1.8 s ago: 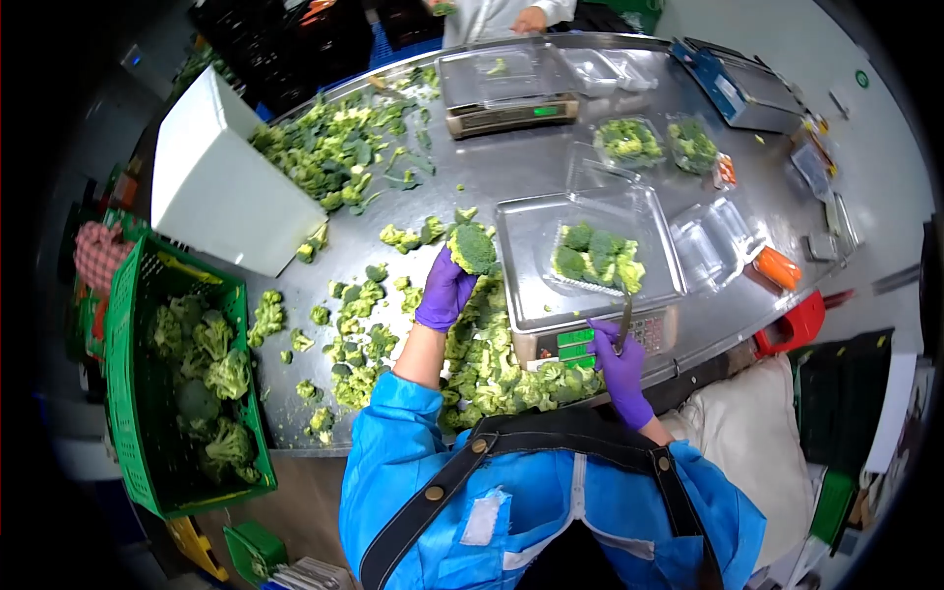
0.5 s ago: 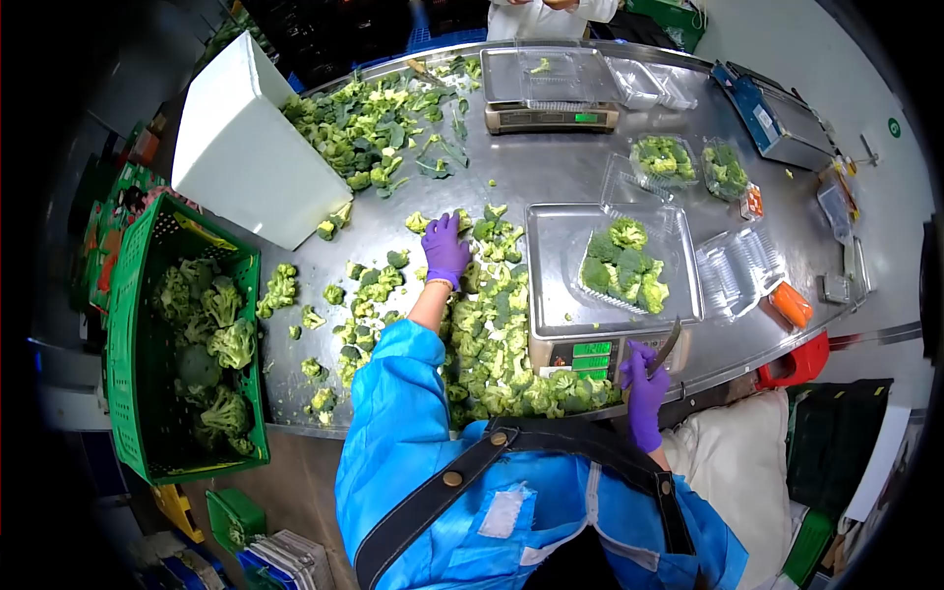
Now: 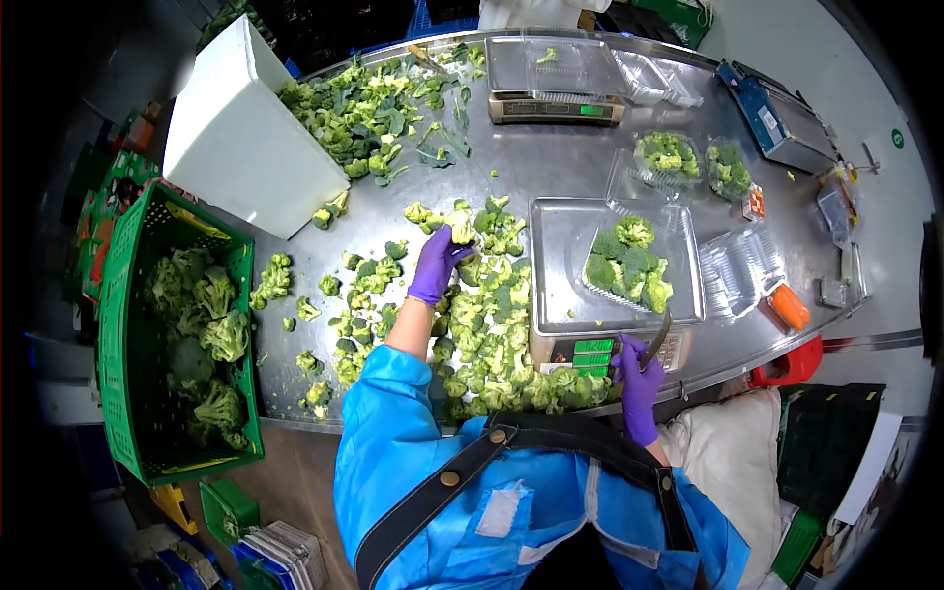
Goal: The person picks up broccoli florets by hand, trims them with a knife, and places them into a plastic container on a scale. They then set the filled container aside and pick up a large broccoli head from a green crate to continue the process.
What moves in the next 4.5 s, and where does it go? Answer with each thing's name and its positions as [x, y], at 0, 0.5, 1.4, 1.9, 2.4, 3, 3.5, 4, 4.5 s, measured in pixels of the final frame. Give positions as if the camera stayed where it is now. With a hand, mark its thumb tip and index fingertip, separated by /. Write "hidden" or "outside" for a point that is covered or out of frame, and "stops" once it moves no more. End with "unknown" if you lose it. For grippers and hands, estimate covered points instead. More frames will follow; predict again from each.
curved knife with wooden handle: [655, 344] [660, 354] [664, 356] [623, 340] [622, 339] [582, 312] [490, 324] [480, 325] [499, 343]
small broccoli floret: [462, 226] [556, 273] [535, 297] [239, 350] hidden hidden hidden hidden hidden
large broccoli head: [190, 361] [190, 361] [190, 361] [190, 361] [190, 361] [190, 361] [190, 356] [176, 372] [329, 319]
left hand: [447, 228]/[459, 224] [558, 287]/[558, 241] [538, 312]/[536, 288] [256, 384]/[261, 360] [311, 356]/[318, 339] [269, 417]/[271, 408] [191, 356]/[180, 372] [174, 404]/[171, 396] [281, 337]/[299, 319]
right hand: [626, 348]/[624, 337] [634, 356]/[631, 345] [634, 361]/[631, 350] [593, 348]/[589, 337] [592, 350]/[586, 339] [552, 333]/[546, 322] [464, 347]/[462, 339] [458, 343]/[458, 335] [473, 365]/[472, 353]

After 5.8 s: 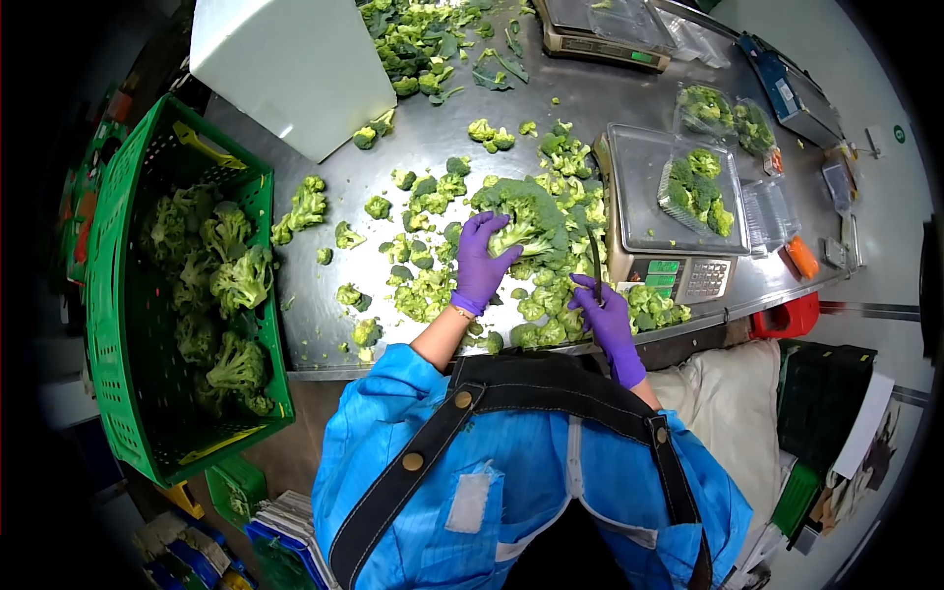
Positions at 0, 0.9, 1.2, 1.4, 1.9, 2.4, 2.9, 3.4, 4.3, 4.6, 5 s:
curved knife with wooden handle: [596, 273] [579, 274] [586, 267] [599, 271] [599, 291] [608, 277] [606, 284] [589, 258] [552, 260] [560, 265] [564, 263]
large broccoli head: [519, 220] [519, 252] [519, 246] [531, 258] [543, 283] [529, 284] [506, 281] [428, 263] [188, 326] [198, 319] [198, 319]
broccoli head with long stalk: [238, 367] [238, 367] [238, 367] [238, 367] [238, 367] [238, 367] [238, 367] [238, 367] [238, 367] [235, 363] [273, 336]
left hand: [518, 248]/[504, 223] [499, 289]/[489, 271] [500, 270]/[486, 252] [517, 292]/[511, 258] [517, 298]/[506, 265] [495, 312]/[498, 299] [483, 290]/[492, 269] [428, 311]/[426, 274] [220, 361]/[199, 373] [209, 384]/[210, 379] [264, 343]/[268, 318]
right hand: [579, 292]/[575, 278] [559, 297]/[569, 276] [565, 288]/[574, 268] [581, 275]/[579, 263] [582, 297]/[574, 287] [568, 311]/[577, 256] [555, 325]/[570, 247] [559, 276]/[561, 252] [531, 284]/[529, 269] [537, 282]/[533, 268] [538, 281]/[535, 267]

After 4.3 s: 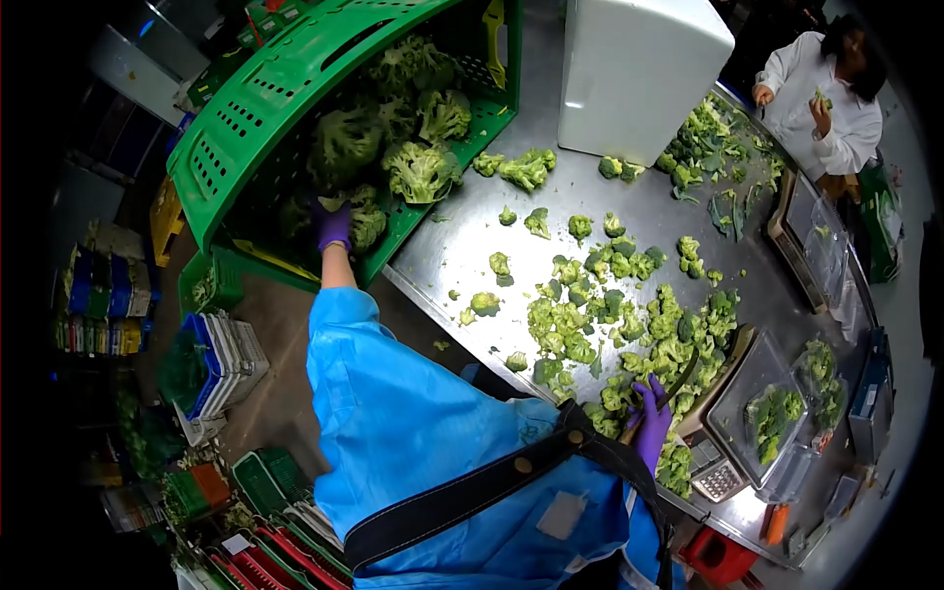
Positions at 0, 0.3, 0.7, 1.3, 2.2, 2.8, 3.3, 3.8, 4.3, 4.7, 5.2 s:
curved knife with wooden handle: [674, 386] [674, 394] [678, 395] [682, 394] [644, 403] [640, 423] [634, 424] [623, 412] [684, 413] [718, 441] [757, 468]
broccoli head with long stalk: [363, 221] [364, 218] [422, 234] [585, 271] [624, 357] [625, 377] [621, 381] [614, 372] stops
cut broccoli floret: hidden hidden hidden hidden hidden hidden hidden hidden [676, 397] [707, 440] [744, 447]
left hand: [341, 199]/[313, 189] [327, 211]/[326, 206] [415, 233]/[435, 218] [547, 277]/[567, 272] [612, 375]/[613, 363] [609, 400]/[612, 376] [606, 406]/[609, 382] [598, 395]/[608, 377] stops
right hand: [650, 390]/[652, 377] [653, 391]/[653, 379] [655, 392]/[656, 380] [658, 394]/[660, 381] [638, 421]/[630, 427] [642, 436]/[639, 442] [633, 435]/[633, 451] [624, 421]/[625, 435] [669, 407]/[682, 397] [710, 448]/[703, 414] [741, 449]/[750, 436]

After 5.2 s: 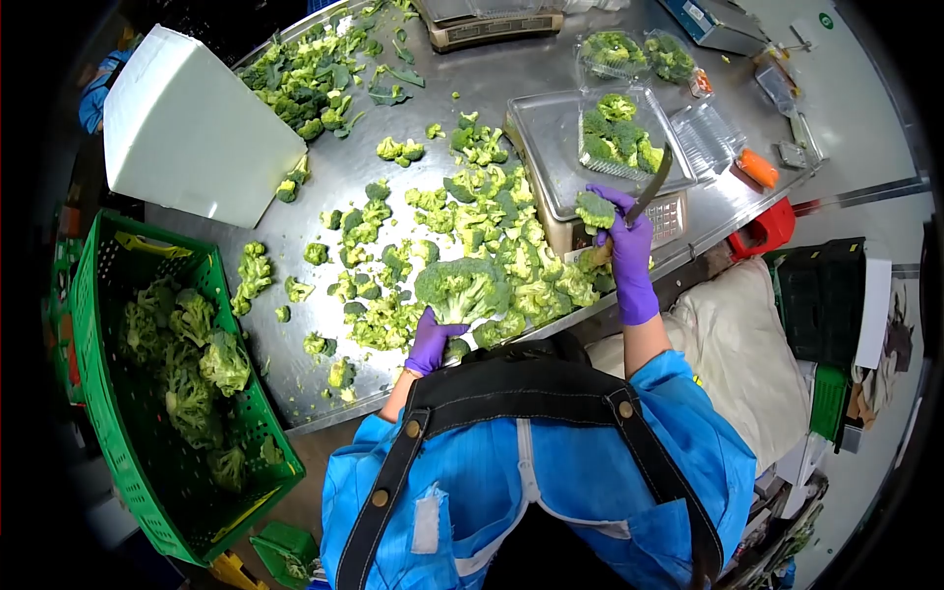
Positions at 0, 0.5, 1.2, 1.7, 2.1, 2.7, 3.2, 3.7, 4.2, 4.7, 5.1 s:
curved knife with wooden handle: [643, 199] [587, 346] [667, 157] [567, 238] [513, 287] [480, 296] [476, 298] [487, 302] [507, 324] [521, 308] [534, 278]
broccoli head with long stalk: [462, 291] [463, 291] [463, 290] [455, 282] [441, 263] [443, 261] [452, 265] [449, 263] [434, 280] [347, 300] [291, 313]
cut broccoli floret: [594, 211] [540, 281] [634, 154] [620, 150] stops
left hand: [465, 326]/[454, 303] [464, 328]/[455, 302] [466, 326]/[455, 303] [462, 317]/[444, 283] [449, 307]/[427, 282] [450, 308]/[424, 285] [450, 314]/[423, 296] [440, 308]/[420, 294] [418, 299]/[408, 276] unknown
right hand: [602, 210]/[597, 190] [546, 295]/[540, 291] [631, 159]/[647, 133] [537, 250]/[527, 233] [512, 289]/[510, 281] [491, 309]/[508, 303] [480, 310]/[510, 311] [491, 313]/[510, 312] [502, 311]/[498, 307] [503, 302]/[491, 297] [498, 293]/[489, 294]

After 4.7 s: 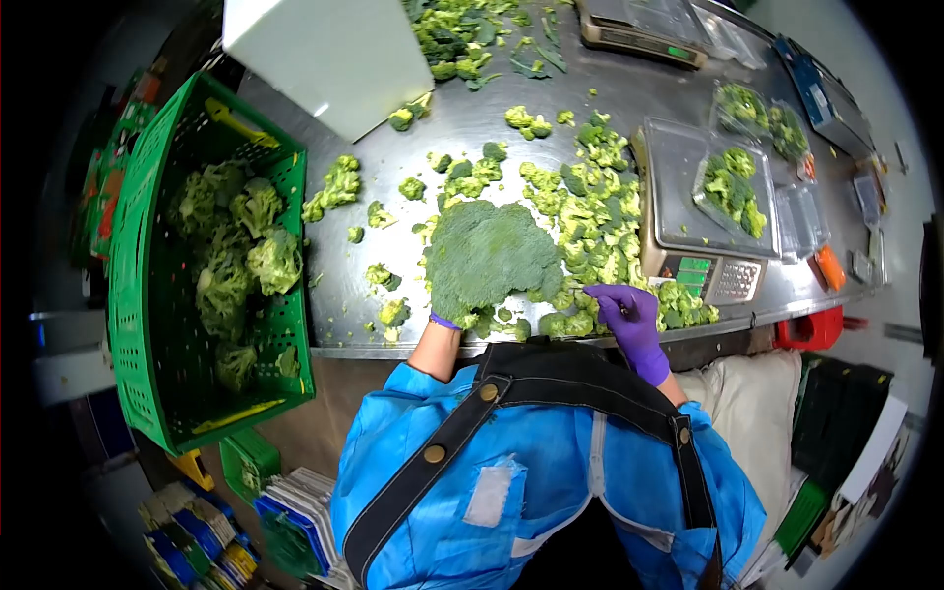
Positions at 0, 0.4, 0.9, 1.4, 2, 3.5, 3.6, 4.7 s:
curved knife with wooden handle: [614, 311] [632, 289] [611, 275] [598, 267] [580, 265] [611, 263] [616, 278] [607, 279]
broccoli head with long stalk: [437, 243] [371, 237] [264, 323] [277, 320] stops
leafy broccoli head: [234, 364] [234, 364] [234, 364] [234, 364] [217, 325] [522, 229] [531, 237] [542, 233]
right hand: [599, 299]/[589, 291] [594, 289]/[583, 288] [573, 284]/[565, 286] [567, 276]/[559, 282] [556, 273]/[551, 279] [591, 282]/[585, 280] [596, 293]/[595, 298] [597, 302]/[595, 298]

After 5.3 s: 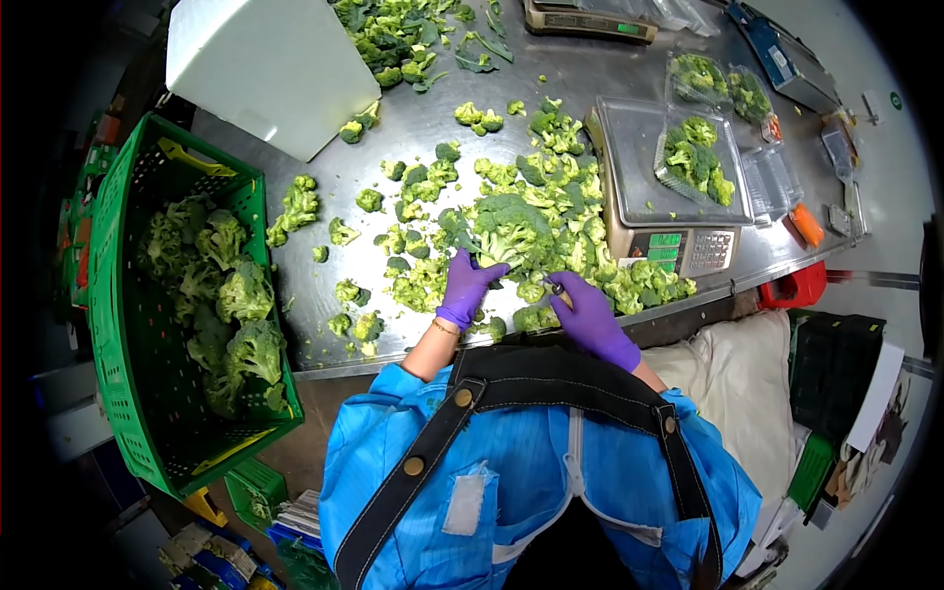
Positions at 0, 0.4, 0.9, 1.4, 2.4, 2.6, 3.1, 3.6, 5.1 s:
curved knife with wooden handle: [547, 282] [545, 279] [543, 276] [532, 261] [524, 267] [524, 264] [525, 288] [570, 250] [676, 233]
leafy broccoli head: [506, 233] [506, 235] [506, 236] [501, 232] [485, 232] [486, 225] [472, 245] [301, 267] [301, 267]
broccoli floret with stem: hidden hidden hidden hidden hidden hidden hidden [463, 213] [623, 213]
left hand: [507, 269]/[489, 250] [504, 270]/[487, 248] [504, 270]/[489, 250] [506, 270]/[486, 256] [491, 272]/[475, 249] [483, 265]/[478, 248] [469, 272]/[462, 246] [469, 243]/[443, 195] [532, 264]/[536, 252]
right hand: [552, 295]/[551, 274] [552, 294]/[553, 276] [551, 290]/[558, 279] [544, 274]/[544, 264] [528, 279]/[536, 269] [526, 282]/[535, 270] [526, 305]/[530, 291] [564, 280]/[567, 281] [638, 236]/[644, 232]

